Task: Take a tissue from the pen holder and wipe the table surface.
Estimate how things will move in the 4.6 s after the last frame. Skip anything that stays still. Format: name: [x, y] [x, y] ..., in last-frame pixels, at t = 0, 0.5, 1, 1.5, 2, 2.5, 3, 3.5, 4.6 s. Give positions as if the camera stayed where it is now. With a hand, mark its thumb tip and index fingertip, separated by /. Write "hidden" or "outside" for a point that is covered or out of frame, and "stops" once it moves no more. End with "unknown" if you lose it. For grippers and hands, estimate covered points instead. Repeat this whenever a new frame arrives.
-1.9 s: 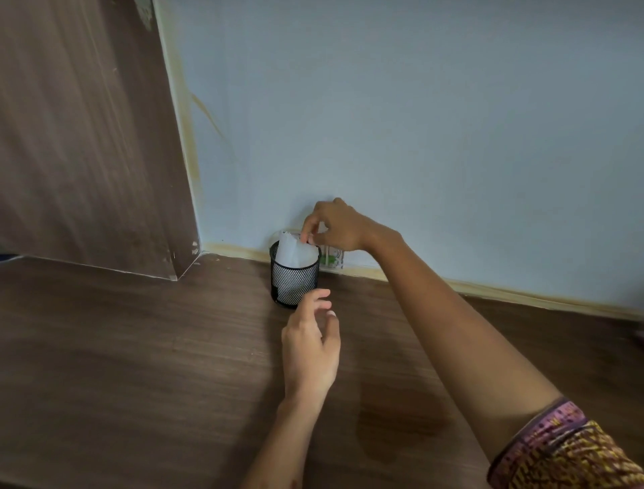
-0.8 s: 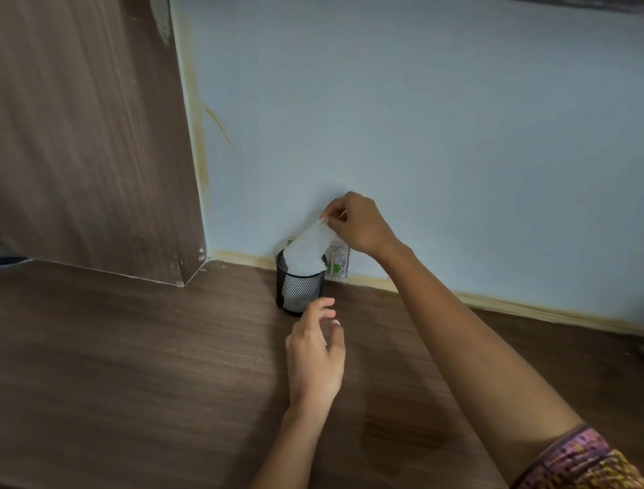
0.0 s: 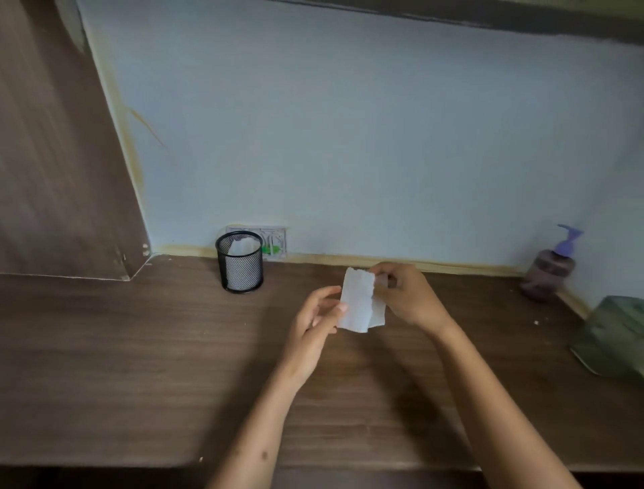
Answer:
white tissue: [361, 299] [400, 324] [513, 328] [369, 334] [440, 287] [308, 288] [447, 291] [302, 272] [412, 280]
left hand: [347, 307]/[345, 290] [391, 330]/[378, 314] [315, 311]/[322, 303] [307, 306]/[314, 294] [307, 311]/[314, 298] [301, 310]/[305, 294] stops
right hand: [370, 284]/[361, 280] [402, 325]/[395, 311] [527, 332]/[521, 323] [376, 339]/[363, 338] [444, 303]/[436, 291] [307, 305]/[305, 287] [432, 297]/[442, 290] [296, 291]/[300, 275] [392, 294]/[411, 278]

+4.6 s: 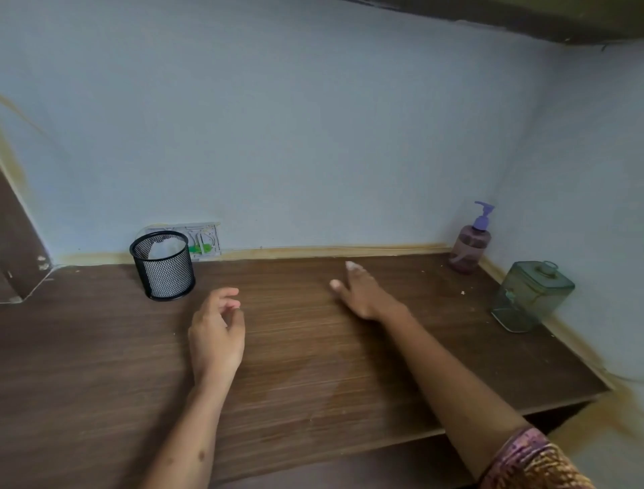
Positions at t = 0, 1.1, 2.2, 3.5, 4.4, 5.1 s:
white tissue: [352, 266] [377, 295] [346, 304] [345, 311] hidden hidden
left hand: [233, 313]/[236, 293] [229, 317]/[233, 296] [225, 323]/[231, 301] stops
right hand: [333, 282]/[351, 264] [341, 305]/[374, 295] [358, 317]/[343, 293] [347, 330]/[340, 309] [395, 353]/[427, 338] [368, 392]/[372, 343]

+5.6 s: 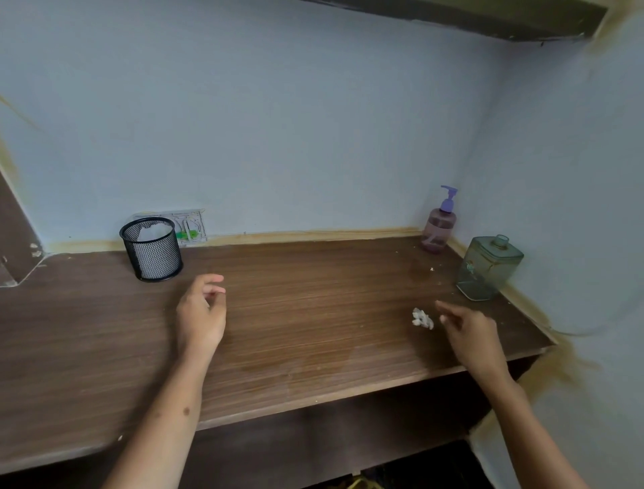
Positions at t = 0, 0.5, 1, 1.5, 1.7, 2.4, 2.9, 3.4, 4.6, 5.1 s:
white tissue: [423, 319] [394, 291] [370, 269] [350, 250] [385, 245] hidden hidden hidden hidden hidden
left hand: [215, 299]/[222, 281] [216, 299]/[222, 281] [217, 298]/[226, 279] [222, 295]/[234, 280] [223, 294]/[234, 280] [223, 297]/[234, 282] [220, 300]/[231, 285] [221, 298]/[231, 285] [218, 303]/[228, 290] [219, 304]/[229, 292]
right hand: [444, 317]/[437, 299] [430, 313]/[419, 314] [430, 276]/[428, 273] [342, 258]/[348, 258] [372, 257]/[381, 250] [289, 308]/[296, 281] [356, 277]/[377, 268] [230, 346]/[242, 305] [320, 328]/[322, 302] [361, 324]/[377, 302]

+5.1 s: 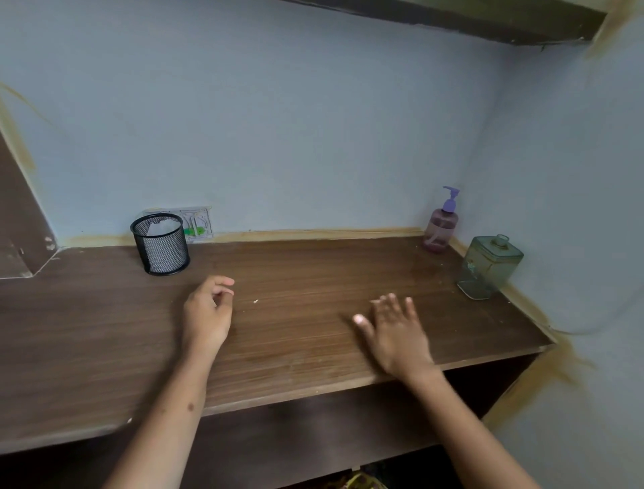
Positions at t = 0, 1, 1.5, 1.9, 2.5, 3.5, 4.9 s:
right hand: [361, 317]/[377, 299] [295, 322]/[308, 300] [431, 311]/[419, 300] [404, 317]/[387, 301] [268, 303]/[254, 303] [299, 337]/[288, 333] [304, 351]/[295, 324]

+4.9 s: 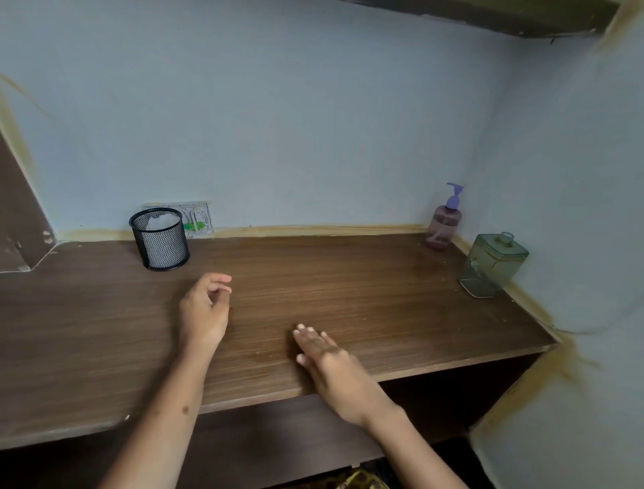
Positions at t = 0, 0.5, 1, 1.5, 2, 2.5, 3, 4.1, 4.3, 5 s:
right hand: [304, 349]/[296, 321] [293, 349]/[290, 328] [411, 349]/[400, 335] [432, 355]/[424, 331] [260, 370]/[256, 337] [364, 365]/[366, 333] [440, 357]/[438, 326] [281, 364]/[289, 346] [235, 384]/[255, 384] [454, 339]/[459, 317]

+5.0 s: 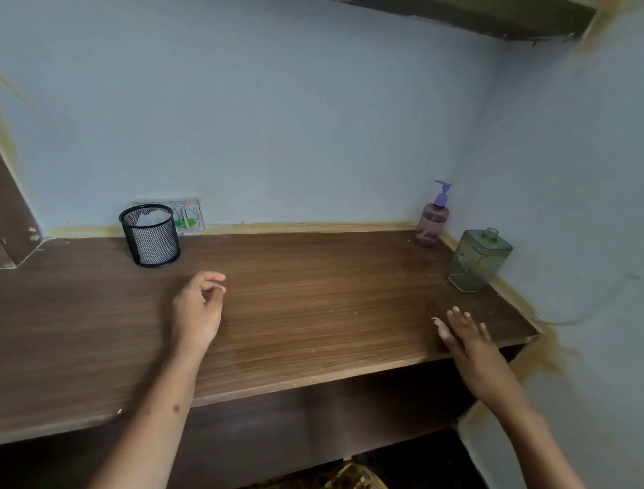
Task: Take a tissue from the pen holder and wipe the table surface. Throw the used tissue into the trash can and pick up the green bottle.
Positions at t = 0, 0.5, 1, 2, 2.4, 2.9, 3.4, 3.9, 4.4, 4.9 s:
white tissue: [440, 324] [429, 321] [419, 319] hidden hidden hidden [338, 305] [309, 258] [148, 312] outside
left hand: [215, 290]/[225, 280] [216, 291]/[225, 281] [216, 292]/[226, 280] [215, 293]/[225, 280] [217, 291]/[227, 279] [216, 292]/[226, 280] [225, 319]/[236, 304] [229, 312]/[236, 298] outside outside
right hand: [442, 331]/[447, 310] [439, 337]/[416, 307] [434, 324]/[421, 324] [329, 286]/[323, 287] [405, 284]/[399, 286] [265, 311]/[250, 310] [344, 307]/[339, 303] [319, 271]/[308, 266] [168, 326]/[163, 326] outside

